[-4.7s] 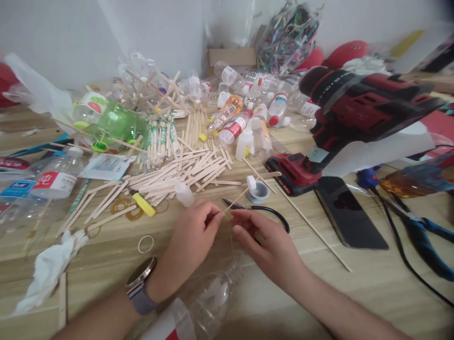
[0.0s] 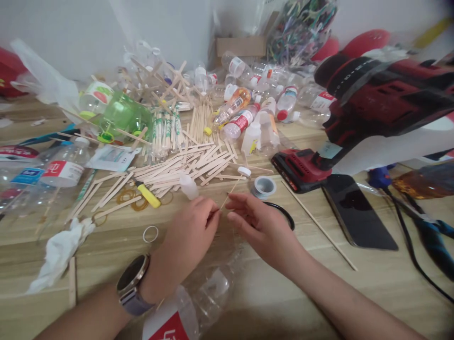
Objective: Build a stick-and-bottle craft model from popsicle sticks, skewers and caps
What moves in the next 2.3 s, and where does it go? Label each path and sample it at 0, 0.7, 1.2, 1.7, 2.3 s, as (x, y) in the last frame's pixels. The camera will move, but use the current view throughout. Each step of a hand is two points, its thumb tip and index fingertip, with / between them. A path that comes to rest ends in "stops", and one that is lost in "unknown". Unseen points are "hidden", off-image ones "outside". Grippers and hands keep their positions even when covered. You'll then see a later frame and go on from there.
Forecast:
wooden skewer with white bottle cap: (222, 207) (225, 215) (219, 221) (223, 221) (222, 217)
left hand: (214, 211)/(215, 219) (217, 219)/(219, 229) (210, 222)/(209, 230) (222, 223)/(218, 233) (223, 221)/(226, 220)
right hand: (230, 214)/(228, 200) (234, 218)/(227, 221) (235, 220)/(223, 218) (236, 219)/(222, 220) (233, 218)/(235, 225)

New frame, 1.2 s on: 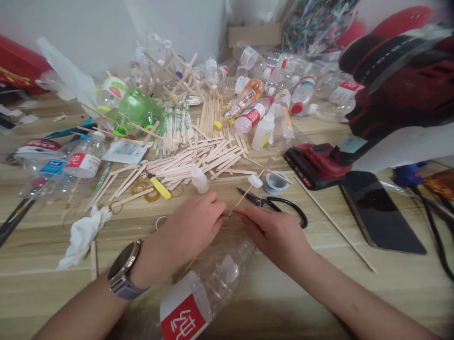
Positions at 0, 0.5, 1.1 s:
left hand: (221, 215)/(220, 223) (233, 216)/(229, 225) (234, 214)/(236, 214)
right hand: (246, 214)/(233, 211) (247, 212)/(233, 214) (244, 212)/(246, 219)

